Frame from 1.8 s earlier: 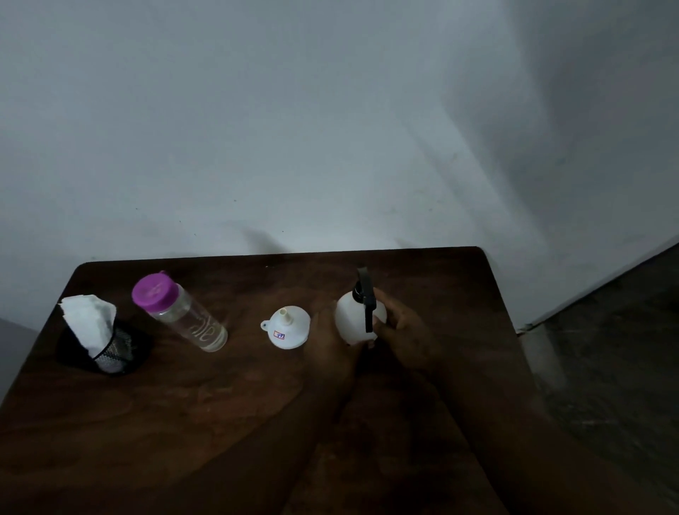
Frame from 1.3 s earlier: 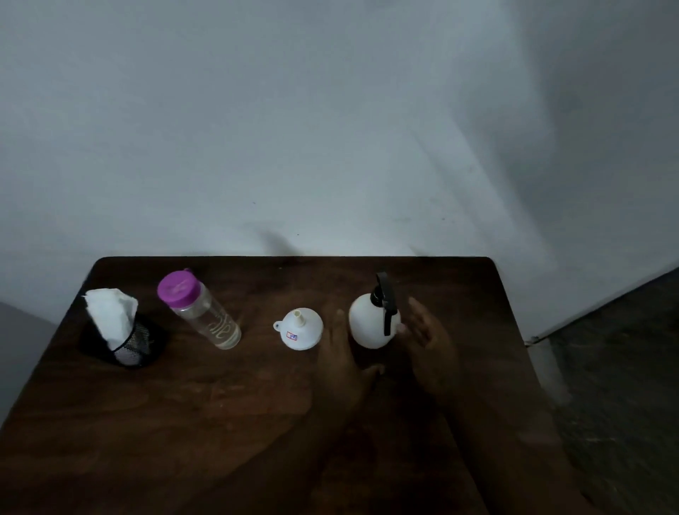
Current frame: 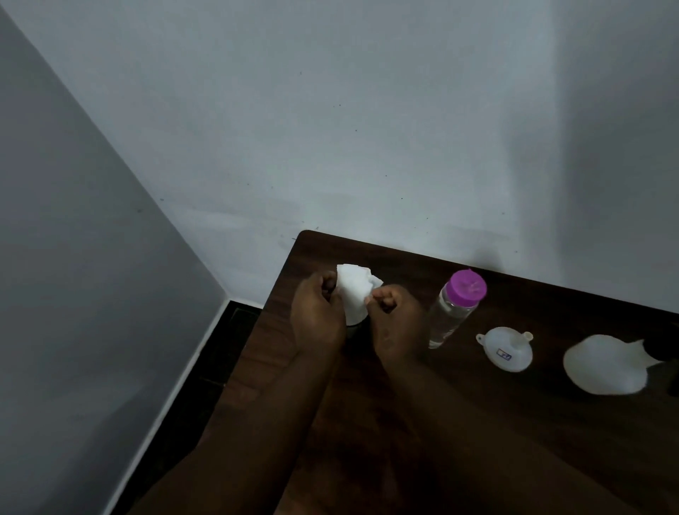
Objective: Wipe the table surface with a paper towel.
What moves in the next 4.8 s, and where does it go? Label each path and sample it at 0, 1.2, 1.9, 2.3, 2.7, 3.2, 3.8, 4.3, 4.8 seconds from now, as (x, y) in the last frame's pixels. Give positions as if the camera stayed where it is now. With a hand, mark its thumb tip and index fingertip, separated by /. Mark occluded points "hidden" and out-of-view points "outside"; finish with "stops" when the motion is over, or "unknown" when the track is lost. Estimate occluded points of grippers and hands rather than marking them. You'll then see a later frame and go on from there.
folded white paper towel: hidden hidden (350, 304) (350, 296) (352, 300) (342, 299) (357, 290) (375, 374) (364, 376)
left hand: (337, 290)/(335, 280) (335, 303)/(335, 305) (345, 309)/(339, 311) (355, 310)/(349, 305) (342, 313)/(343, 315) (347, 322)/(348, 319) (352, 310)/(341, 303) (349, 376)/(345, 367) (359, 411)/(349, 374)
right hand: (370, 301)/(372, 298) (367, 306)/(369, 304) (361, 296)/(360, 296) (361, 299)/(358, 297) (368, 289)/(366, 287) (349, 301)/(350, 310) (372, 272)/(373, 278) (416, 372)/(411, 372) (367, 402)/(369, 382)

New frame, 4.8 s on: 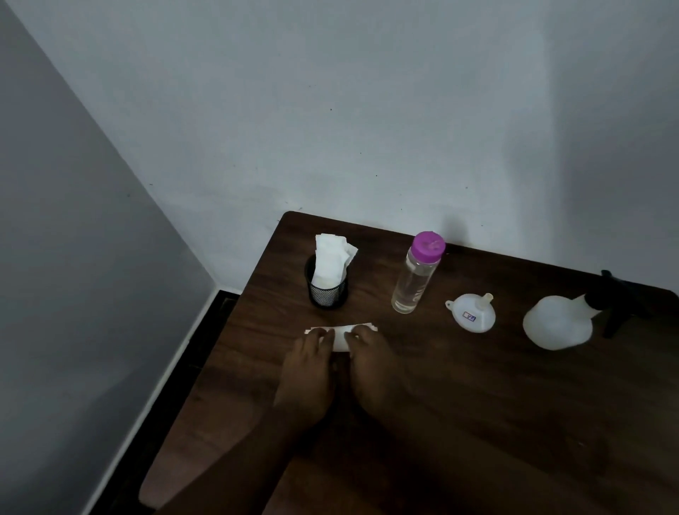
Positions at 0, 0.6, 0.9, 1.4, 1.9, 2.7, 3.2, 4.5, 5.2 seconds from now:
folded white paper towel: (341, 337) (382, 330) (421, 332) (461, 349) (408, 343) (333, 347) (380, 358) (561, 360) (625, 395)
left hand: (336, 366)/(327, 336) (386, 373)/(375, 336) (426, 379)/(420, 330) (457, 407)/(458, 348) (398, 389)/(402, 342) (339, 395)/(326, 364) (404, 400)/(385, 363) (589, 411)/(569, 363) (628, 448)/(625, 396)
right hand: (343, 360)/(346, 344) (380, 381)/(381, 343) (417, 376)/(421, 343) (446, 424)/(459, 379) (402, 387)/(408, 362) (340, 384)/(335, 353) (399, 412)/(390, 380) (567, 432)/(565, 390) (614, 490)/(623, 437)

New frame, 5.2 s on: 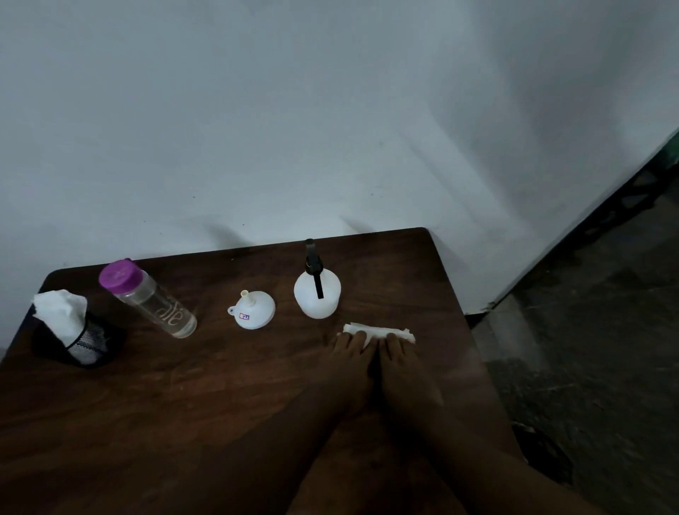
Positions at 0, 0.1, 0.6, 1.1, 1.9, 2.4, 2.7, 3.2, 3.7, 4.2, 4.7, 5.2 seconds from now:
folded white paper towel: (379, 334) (376, 340) (317, 354) (240, 362) (105, 382) (90, 410) (135, 402) (233, 375) (321, 351) (380, 341) (381, 368) (314, 388)
left hand: (379, 381)/(377, 336) (371, 384)/(371, 340) (304, 399)/(312, 352) (221, 404)/(232, 359) (87, 430)/(100, 392) (112, 442)/(100, 411) (157, 439)/(153, 412) (262, 419)/(250, 399) (353, 401)/(335, 378) (404, 386)/(381, 344) (380, 421)/(378, 371) (297, 443)/(312, 393)
right hand: (383, 421)/(389, 370) (375, 431)/(375, 378) (308, 396)/(314, 366) (234, 412)/(239, 374) (120, 426)/(116, 389) (123, 429)/(117, 406) (164, 419)/(163, 404) (259, 398)/(255, 381) (351, 376)/(346, 366) (406, 382)/(406, 366) (390, 415)/(388, 386) (319, 456)/(329, 431)

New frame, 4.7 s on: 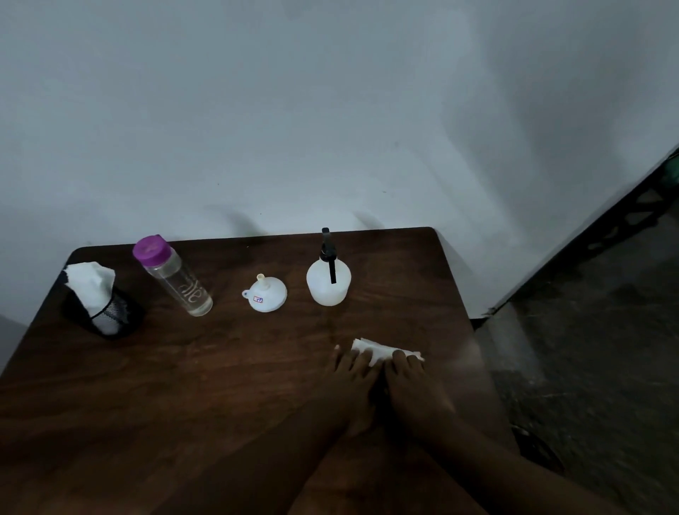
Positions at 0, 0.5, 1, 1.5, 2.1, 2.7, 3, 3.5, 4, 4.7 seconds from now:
folded white paper towel: (385, 353) (322, 367) (227, 367) (127, 364) (71, 401) (141, 398) (200, 387) (293, 364) (367, 344) (411, 367)
left hand: (382, 400)/(383, 356) (305, 415)/(320, 371) (208, 417)/(231, 371) (119, 415)/(132, 365) (93, 441)/(87, 412) (177, 435)/(163, 413) (241, 432)/(224, 403) (340, 412)/(315, 373) (404, 391)/(383, 358) (428, 421)/(413, 375)
right hand: (392, 397)/(390, 371) (324, 430)/(334, 408) (226, 414)/(239, 389) (124, 406)/(137, 376) (86, 429)/(92, 413) (163, 419)/(162, 410) (220, 408)/(220, 400) (312, 384)/(310, 376) (385, 368)/(372, 354) (426, 393)/(410, 371)

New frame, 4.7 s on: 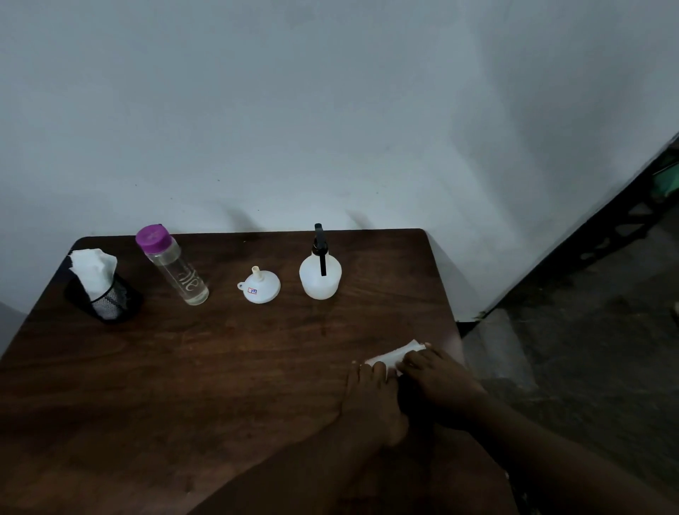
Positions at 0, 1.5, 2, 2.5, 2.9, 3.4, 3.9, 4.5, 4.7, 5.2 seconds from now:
folded white paper towel: (395, 357) (210, 381) (145, 393) (75, 407) (114, 408) (220, 384) (318, 368) (390, 392) (373, 407) (297, 411)
left hand: (408, 406)/(397, 364) (179, 440)/(213, 383) unknown

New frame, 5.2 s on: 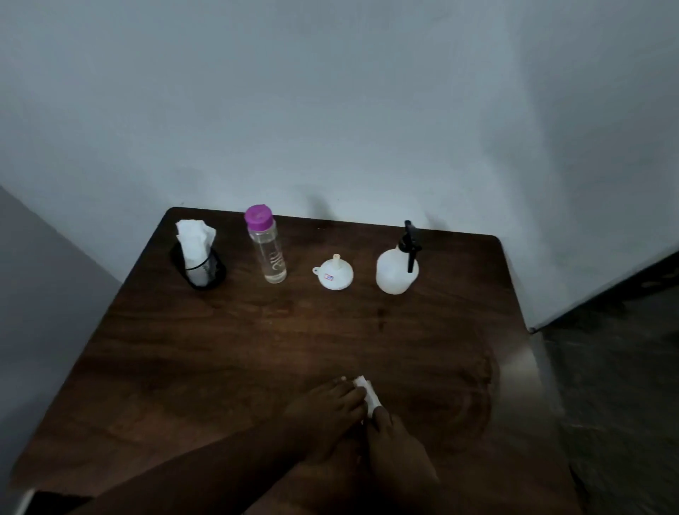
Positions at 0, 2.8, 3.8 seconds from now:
folded white paper towel: (369, 397) (439, 375) (486, 454)
left hand: (346, 446)/(354, 416) (476, 443)/(458, 402) (494, 494)/(472, 446)
right hand: (360, 486)/(365, 459) (464, 437)/(451, 404) (468, 504)/(475, 486)

